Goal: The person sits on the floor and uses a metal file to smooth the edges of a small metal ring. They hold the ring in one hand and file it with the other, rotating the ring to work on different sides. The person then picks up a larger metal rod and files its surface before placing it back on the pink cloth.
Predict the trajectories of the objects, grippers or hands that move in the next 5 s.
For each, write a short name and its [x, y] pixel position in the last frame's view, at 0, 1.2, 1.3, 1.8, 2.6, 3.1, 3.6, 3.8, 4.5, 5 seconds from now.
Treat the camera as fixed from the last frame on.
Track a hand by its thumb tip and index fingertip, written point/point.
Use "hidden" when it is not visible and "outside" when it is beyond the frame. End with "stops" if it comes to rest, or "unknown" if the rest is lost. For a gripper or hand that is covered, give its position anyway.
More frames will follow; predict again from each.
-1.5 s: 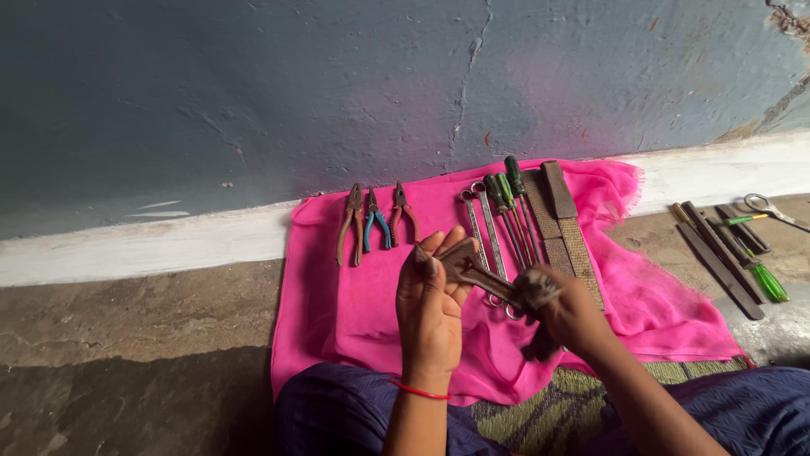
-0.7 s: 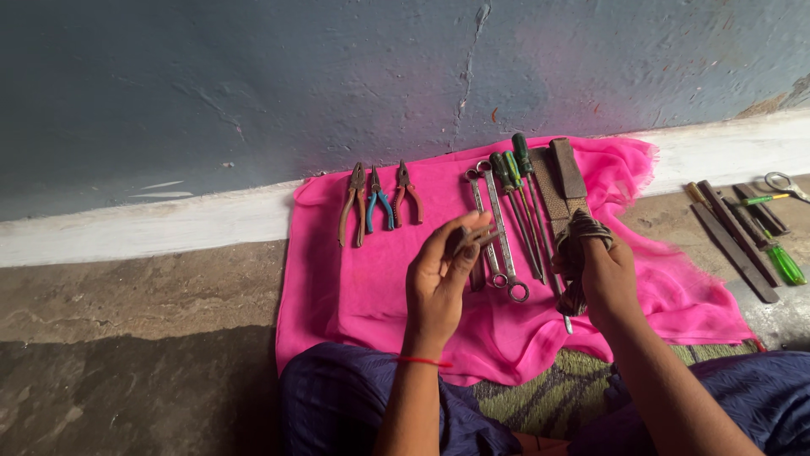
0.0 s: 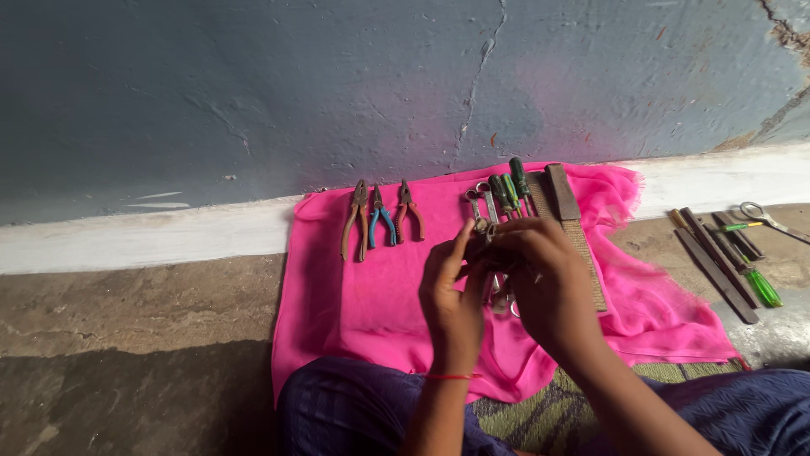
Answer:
rusty adjustable wrench: [487, 257] [519, 251] [523, 250] [519, 245] [527, 249] [527, 248] [538, 251] [541, 254] [534, 258] [540, 254]
dirty olive rag: [487, 241] [589, 233] [581, 241] [545, 256] [575, 265] [575, 266] [601, 255] [594, 262] [584, 260] [596, 262]
left hand: [484, 262]/[472, 223] [515, 260]/[509, 231] [519, 261]/[515, 232] [512, 255]/[506, 226] [527, 260]/[523, 231] [527, 259]/[524, 232] [535, 262]/[532, 233] stops
right hand: [520, 266]/[504, 238] [616, 214]/[571, 210] [594, 231]/[566, 224] [549, 244]/[537, 244] [560, 270]/[548, 241] [558, 257]/[547, 238] [591, 255]/[576, 230] [584, 260]/[571, 236] [556, 278]/[573, 234] [577, 260]/[562, 241]

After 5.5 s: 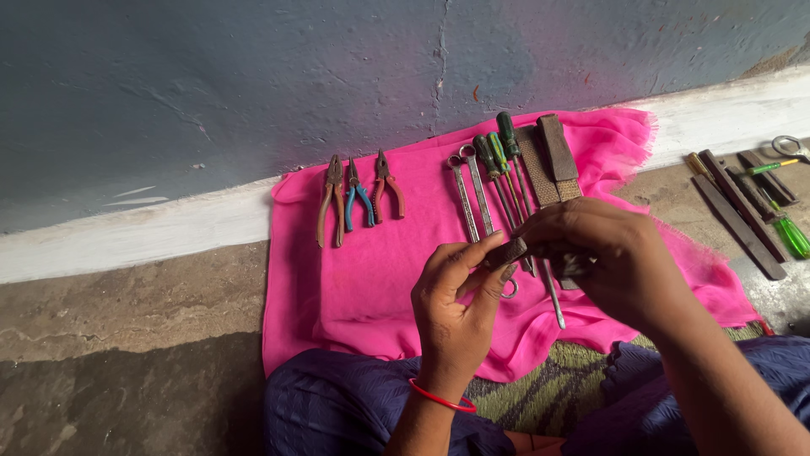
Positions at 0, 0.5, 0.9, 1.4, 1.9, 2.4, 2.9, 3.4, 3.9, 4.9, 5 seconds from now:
rusty adjustable wrench: [506, 253] [504, 252] [502, 247] [484, 242] [532, 251] [592, 251] [577, 266] [520, 255] [530, 280] [512, 271] [515, 271]
dirty olive rag: [570, 265] [541, 275] [536, 277] [523, 265] [531, 272] [640, 203] [687, 208] [678, 168] [544, 215] [575, 277] [581, 277]
left hand: [505, 266]/[499, 234] [503, 263]/[495, 232] [503, 261]/[492, 228] [488, 254]/[473, 225] [526, 273]/[519, 242] [536, 298]/[529, 290] [535, 307]/[551, 335] [524, 303]/[534, 316] [523, 325]/[509, 324] [481, 320]/[479, 325] [488, 323]/[483, 306]
right hand: [560, 262]/[530, 234] [535, 269]/[524, 238] [545, 255]/[523, 230] [513, 263]/[487, 221] [565, 252]/[526, 245] [742, 171]/[669, 183] [742, 181]/[684, 185] [677, 146]/[710, 123] [552, 198]/[554, 193] [564, 190]/[544, 220] [569, 187]/[550, 218]

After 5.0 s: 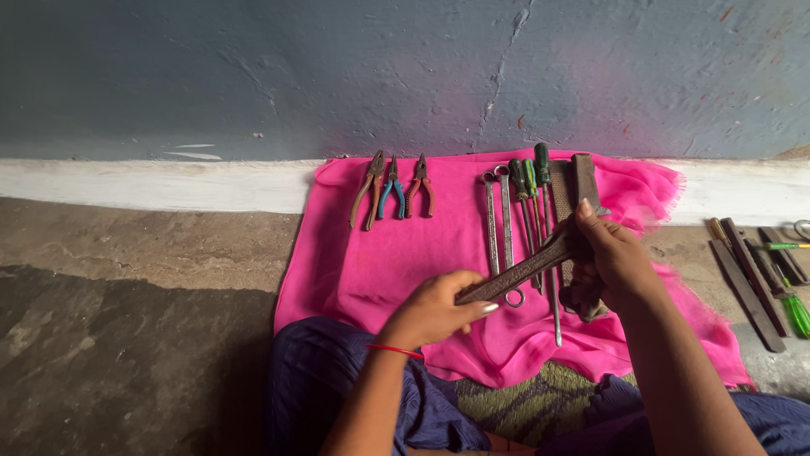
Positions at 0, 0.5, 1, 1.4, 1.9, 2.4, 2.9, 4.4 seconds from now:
rusty adjustable wrench: [525, 270] [465, 220] [459, 213] [469, 216] stops
dirty olive rag: [582, 289] [590, 251] [573, 248] [569, 247] [575, 246] [630, 224] outside hidden
flat metal file: [747, 295] [747, 295] [747, 295] [747, 295] [747, 295] [747, 295] [747, 295] [723, 279]
left hand: [493, 309]/[490, 296] [470, 252]/[453, 262] [473, 229]/[459, 241] [480, 238]/[477, 240] [485, 257]/[463, 233] [481, 262]/[467, 237] [518, 250]/[513, 227] [499, 271]/[501, 256]
right hand: [587, 207]/[564, 232] [619, 217]/[599, 233] [595, 218]/[575, 231] [593, 216]/[572, 230] [597, 216]/[578, 231] [676, 193]/[637, 205] outside [716, 293]/[738, 290]

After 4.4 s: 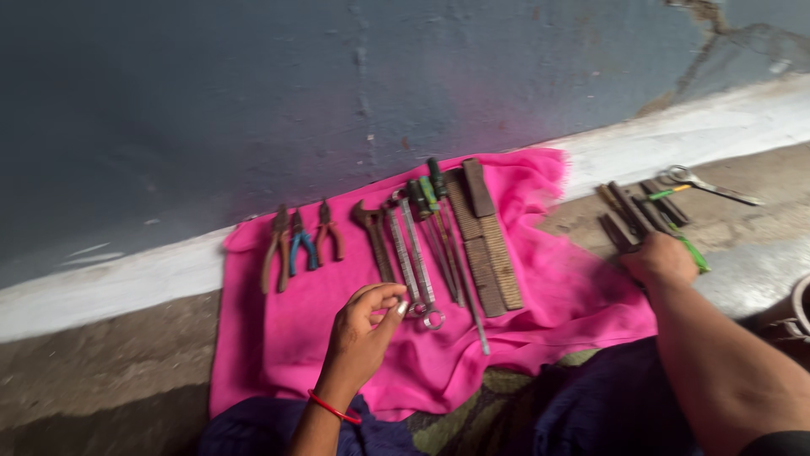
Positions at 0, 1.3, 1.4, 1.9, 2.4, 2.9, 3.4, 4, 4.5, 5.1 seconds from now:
dirty olive rag: hidden hidden hidden [434, 279] [424, 261] [406, 262] [424, 238] [435, 226] [415, 228] [376, 299]
flat metal file: [625, 246] [452, 257] [417, 283] [421, 273] [432, 284] [408, 289] [412, 275] [412, 283] [401, 275] [414, 256]
left hand: [401, 306]/[402, 289] [367, 288]/[388, 282] [361, 283]/[400, 291] [381, 310]/[399, 291] [409, 315]/[427, 294] [385, 312]/[400, 289] [365, 308]/[396, 291] [363, 314]/[398, 293] [359, 312]/[384, 285] [366, 310]/[394, 295]
right hand: [624, 259]/[643, 251] [471, 271]/[482, 264] [435, 293]/[443, 282] [426, 291]/[439, 272] [424, 300]/[418, 244] [429, 271]/[406, 243] [428, 263]/[412, 248] [450, 251]/[435, 233] [419, 267]/[415, 226] [382, 309]/[379, 259]

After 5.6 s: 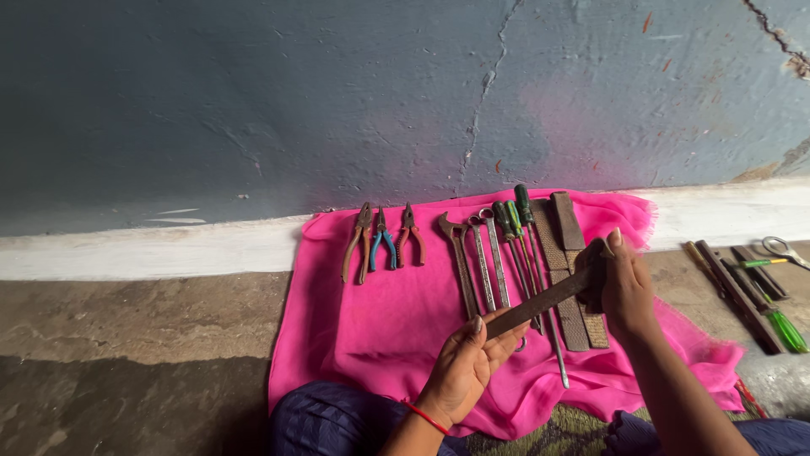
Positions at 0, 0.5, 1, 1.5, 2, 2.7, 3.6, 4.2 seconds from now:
dirty olive rag: [592, 269] [566, 312] [555, 320] [517, 347] [474, 282] [509, 290] [523, 303] hidden
flat metal file: [540, 303] [525, 302] [498, 315] [533, 329] [477, 329] [494, 341] [495, 332] [489, 322]
left hand: [477, 323]/[510, 313] [454, 305]/[437, 303] [456, 292]/[516, 268] [470, 301]/[553, 281] [417, 288]/[497, 276] [463, 302]/[504, 280] [458, 289]/[516, 275] [484, 337]/[493, 273]
right hand: [618, 238]/[584, 267] [615, 254]/[585, 268] [600, 255]/[572, 269] [525, 303]/[514, 290] [495, 308]/[479, 279] [532, 288]/[527, 249] [538, 280]/[536, 268] [509, 326]/[488, 288]

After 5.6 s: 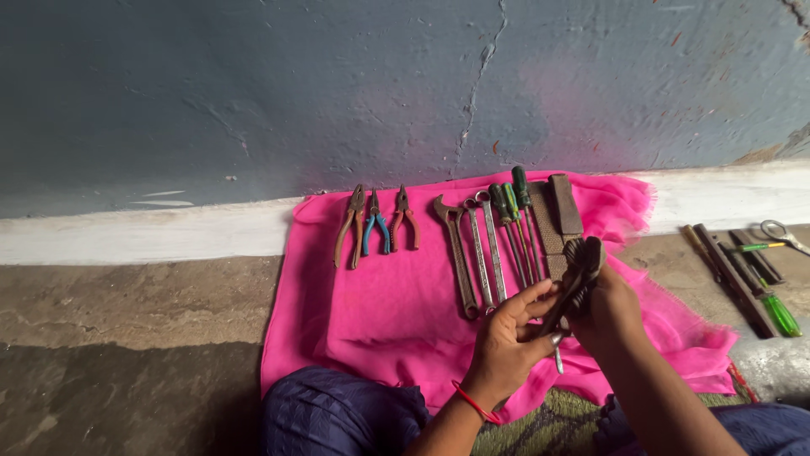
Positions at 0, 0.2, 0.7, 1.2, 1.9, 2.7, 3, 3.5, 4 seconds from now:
dirty olive rag: [583, 269] [578, 270] [500, 309] [609, 241] [502, 281] [538, 250] [489, 276] [520, 248] [561, 245]
flat metal file: [561, 305] [521, 308] [452, 282] [562, 288] [514, 253] [523, 297] [507, 248] [513, 296] [534, 301]
left hand: [560, 337]/[551, 279] [525, 305]/[501, 268] [441, 265]/[431, 247] [508, 304]/[514, 303] [495, 301]/[500, 290] [519, 320]/[520, 311] [494, 299]/[494, 290] [514, 319]/[513, 309] [520, 336]/[521, 327]
right hand: [599, 254]/[575, 258] [585, 252]/[569, 261] [503, 298]/[489, 303] [613, 236]/[608, 237] [504, 299]/[502, 267] [547, 266]/[535, 235] [497, 293]/[483, 262] [520, 268]/[521, 232] [576, 248]/[560, 236]

